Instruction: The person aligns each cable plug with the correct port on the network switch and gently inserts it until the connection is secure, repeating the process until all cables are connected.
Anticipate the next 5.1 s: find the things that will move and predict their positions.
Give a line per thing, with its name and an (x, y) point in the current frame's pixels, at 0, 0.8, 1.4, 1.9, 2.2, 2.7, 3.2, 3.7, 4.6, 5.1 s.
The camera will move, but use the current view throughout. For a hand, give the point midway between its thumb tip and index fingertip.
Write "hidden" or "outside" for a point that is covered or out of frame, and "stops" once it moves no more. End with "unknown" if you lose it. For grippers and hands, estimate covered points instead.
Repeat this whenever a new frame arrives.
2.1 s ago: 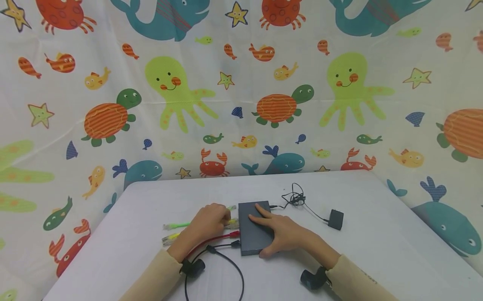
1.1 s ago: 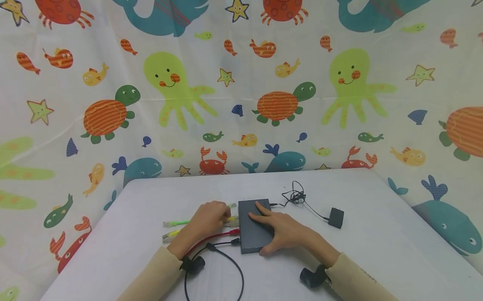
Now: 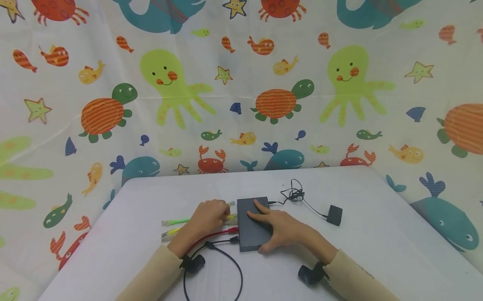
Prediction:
left hand: (223, 219) (224, 219) (219, 208) (219, 206) (220, 209) (220, 214) stops

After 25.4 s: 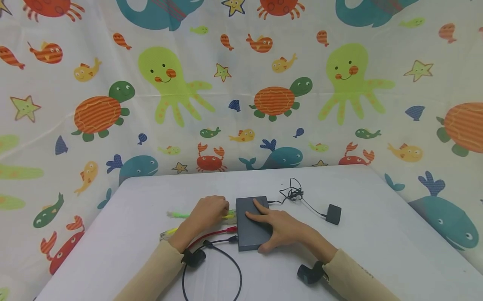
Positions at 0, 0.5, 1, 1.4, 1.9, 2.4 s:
green ethernet cable: (179, 216) (178, 216) (179, 216) (178, 216) (180, 215) (180, 204)

